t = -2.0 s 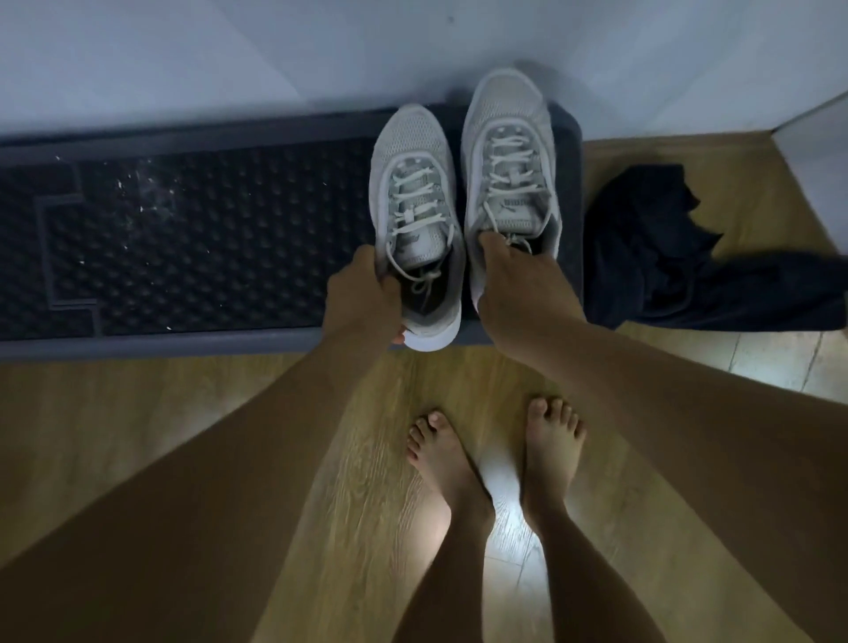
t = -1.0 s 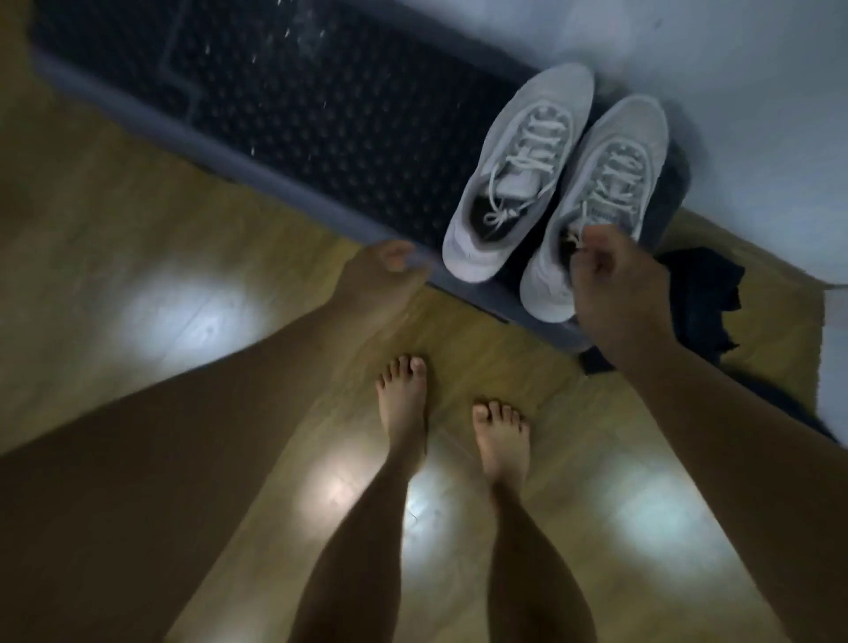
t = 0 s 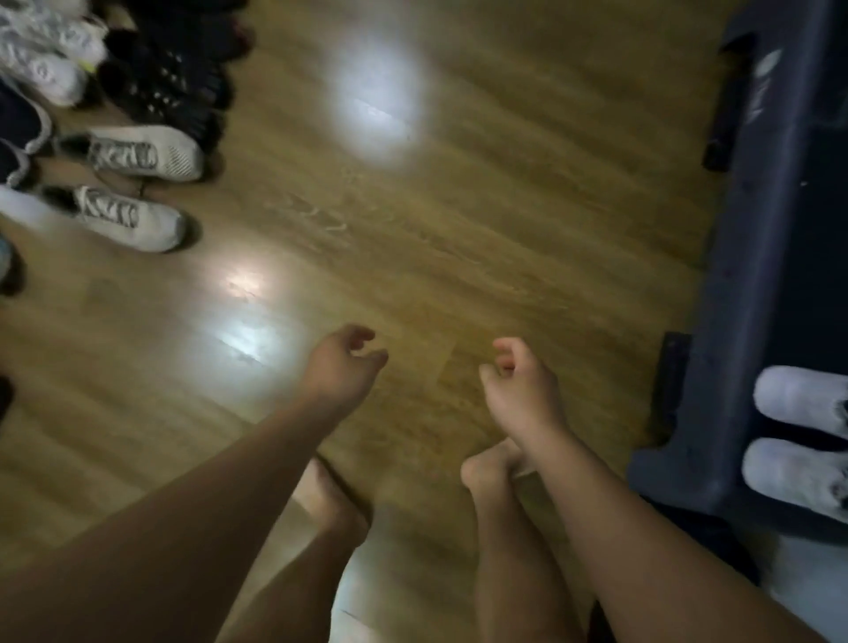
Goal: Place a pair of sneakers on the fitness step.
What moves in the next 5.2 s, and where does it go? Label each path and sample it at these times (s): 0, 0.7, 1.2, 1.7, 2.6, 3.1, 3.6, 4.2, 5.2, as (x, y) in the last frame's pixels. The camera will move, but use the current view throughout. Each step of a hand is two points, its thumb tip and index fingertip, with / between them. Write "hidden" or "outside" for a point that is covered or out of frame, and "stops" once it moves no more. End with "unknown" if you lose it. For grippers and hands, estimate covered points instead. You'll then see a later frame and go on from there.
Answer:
white Puma sneaker: (804, 398) (804, 398) (815, 397) outside stops
white Puma sneaker: (799, 477) (799, 477) (796, 470) (845, 499) stops
pair of beige mesh sneakers: (129, 186) (129, 186) (129, 186) (129, 186) (129, 186) (129, 186) (129, 186) (136, 173) (323, 230)
left hand: (385, 347)/(374, 333) (810, 401)/(793, 385) (819, 442)/(793, 413) (607, 291)/(592, 279) (36, 290)/(55, 297) (1, 197)/(16, 206) (27, 187)/(38, 190) (12, 178)/(26, 189) (297, 208)/(282, 207)
right hand: (486, 363)/(491, 343) outside (735, 483)/(726, 470) (729, 356)/(747, 331) (117, 222)/(114, 221) (122, 178)/(120, 178) (73, 158)/(93, 149) (50, 154)/(95, 170) (248, 239)/(289, 245)

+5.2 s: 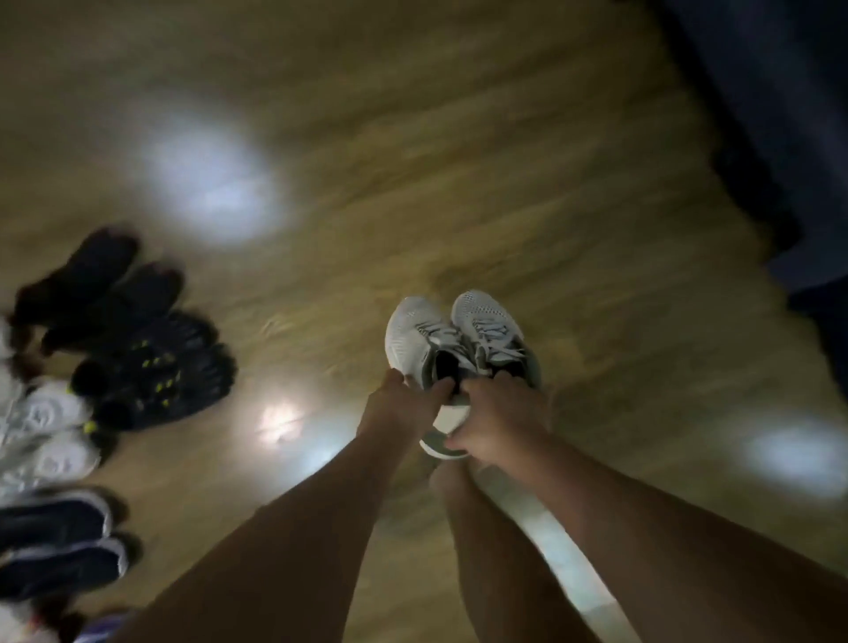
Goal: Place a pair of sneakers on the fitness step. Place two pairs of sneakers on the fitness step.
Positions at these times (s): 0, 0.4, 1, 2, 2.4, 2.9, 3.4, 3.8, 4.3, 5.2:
pair of beige mesh sneakers: (460, 363) (706, 206) outside outside stops
pair of black and yellow toe shoes: (156, 374) (156, 374) (156, 374) (156, 374) (156, 374) (156, 374) (156, 374) (156, 374) (165, 376) (241, 299)
pair of black slip-on shoes: (99, 292) (99, 292) (99, 292) (99, 292) (99, 292) (99, 292) (99, 292) (99, 292) (99, 292) (74, 293)
left hand: (454, 374)/(417, 382) (695, 221)/(665, 227) outside outside outside (207, 305)/(173, 303) (142, 484)/(128, 484) (121, 449)/(115, 456) (19, 396)/(26, 381) (78, 357)/(103, 326)
right hand: (446, 438)/(463, 406) (703, 265)/(718, 251) outside outside (653, 16)/outside (277, 275)/(237, 234) (166, 428)/(133, 403) (104, 340)/(90, 317) (60, 403)/(86, 376) (177, 366)/(175, 362)

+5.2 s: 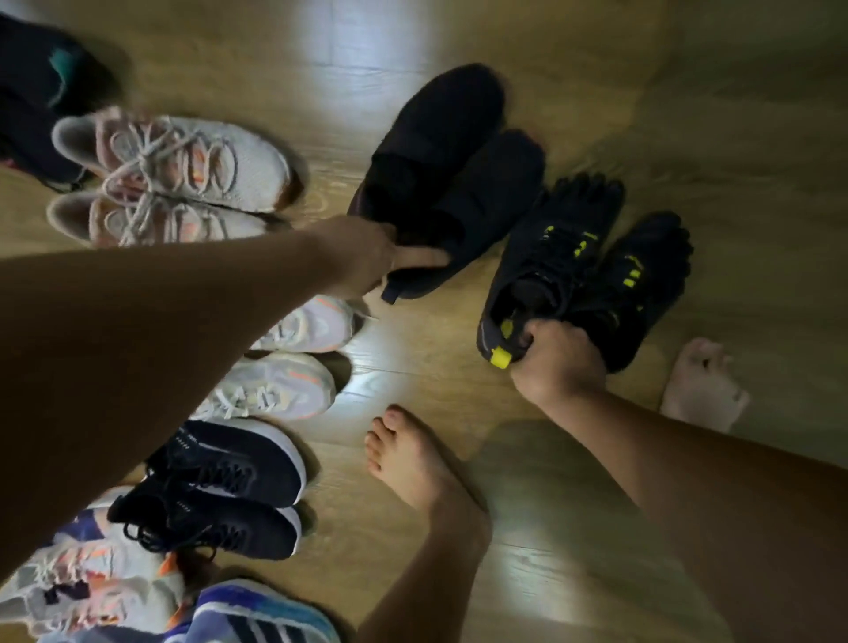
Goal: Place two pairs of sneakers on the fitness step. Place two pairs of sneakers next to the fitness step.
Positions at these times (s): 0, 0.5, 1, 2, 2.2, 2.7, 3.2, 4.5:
pair of black and yellow toe shoes: (583, 276) (692, 270) outside outside outside outside outside hidden
pair of black slip-on shoes: (444, 179) (562, 158) hidden hidden hidden outside hidden hidden
left hand: (383, 275)/(437, 245) (530, 234)/(561, 223) outside unknown
right hand: (522, 360)/(517, 350) (789, 356)/(769, 320) outside outside outside outside outside outside

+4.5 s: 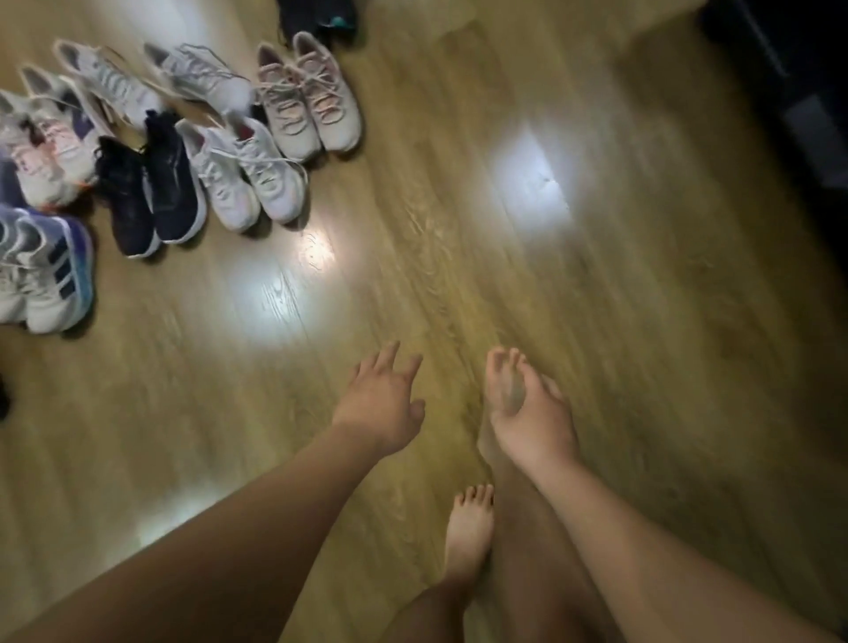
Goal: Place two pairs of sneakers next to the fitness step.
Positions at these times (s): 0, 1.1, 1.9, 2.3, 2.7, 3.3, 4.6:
pair of beige and peach sneakers: (307, 97) (307, 97) (297, 89) (305, 98) (317, 76) (295, 119) (527, 496)
pair of black and neon green sneakers: (317, 19) (317, 19) (317, 19) (328, 9) (328, 13) (338, 12) (362, 481)
left hand: (421, 394)/(413, 346) (270, 189)/(264, 186) (286, 4)/(272, 57) (273, 30)/(276, 64) (281, 2)/(303, 50) (265, 67)/(277, 95) (476, 497)/(505, 497)
right hand: (492, 403)/(515, 355) (346, 119)/(347, 110) outside outside outside outside (344, 507)/(333, 484)

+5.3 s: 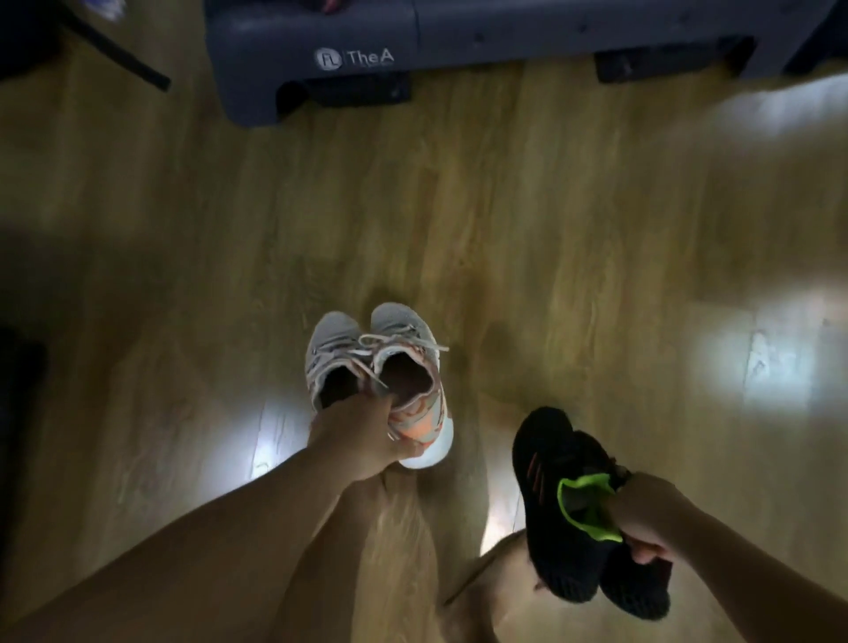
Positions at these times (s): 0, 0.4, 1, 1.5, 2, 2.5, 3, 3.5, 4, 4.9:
pair of beige and peach sneakers: (378, 382) (283, 330) (233, 237) (278, 148) (307, 180) (305, 170) (311, 178) (311, 178) (311, 178) hidden
pair of black and neon green sneakers: (587, 510) (492, 382) (445, 240) (467, 174) (428, 170) (412, 163) (417, 168) (417, 168) (417, 168) hidden
left hand: (428, 447)/(400, 388) (327, 346)/(307, 326) (281, 258)/(255, 228) (314, 194)/(306, 155) (330, 238)/(326, 216) (318, 238)/(320, 192) (312, 158)/(317, 113) unknown
right hand: (624, 509)/(625, 524) (504, 353)/(514, 356) (448, 228)/(469, 229) (466, 162)/(481, 172) (428, 193)/(443, 203) (419, 184)/(434, 180) (430, 139)/(455, 113) unknown

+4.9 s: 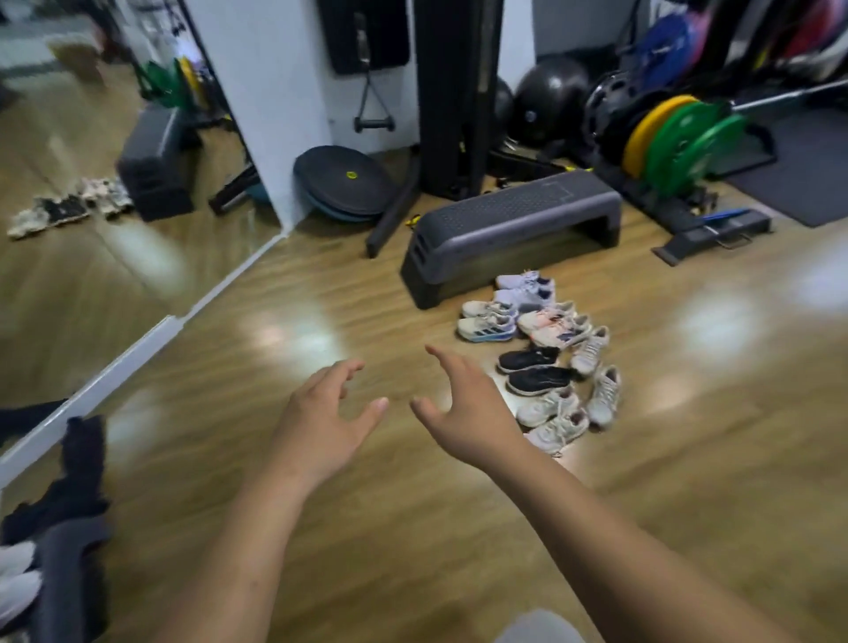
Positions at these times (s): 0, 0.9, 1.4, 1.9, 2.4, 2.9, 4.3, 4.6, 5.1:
pair of gray sneakers with red swoosh: (598, 374) (598, 374) (598, 374) (598, 374) (598, 374) (598, 374) (628, 375) (626, 376) (641, 366)
pair of white and lilac sneakers: (554, 420) (554, 420) (554, 420) (554, 420) (554, 420) (554, 420) (554, 420) (554, 420) (601, 424)
left hand: (395, 398)/(375, 361) (794, 263)/(783, 255) (734, 208)/(726, 207) (710, 252)/(721, 247) (678, 276)/(684, 275) (652, 337)/(652, 332) (630, 352)/(634, 360) (586, 385)/(564, 395) (628, 404)/(614, 413)
right hand: (420, 391)/(435, 337) outside (830, 211)/(822, 206) (756, 196)/(738, 197) (691, 222)/(680, 229) (619, 309)/(618, 313) (632, 367)/(625, 364) (629, 369)/(626, 366) (642, 360)/(636, 359)

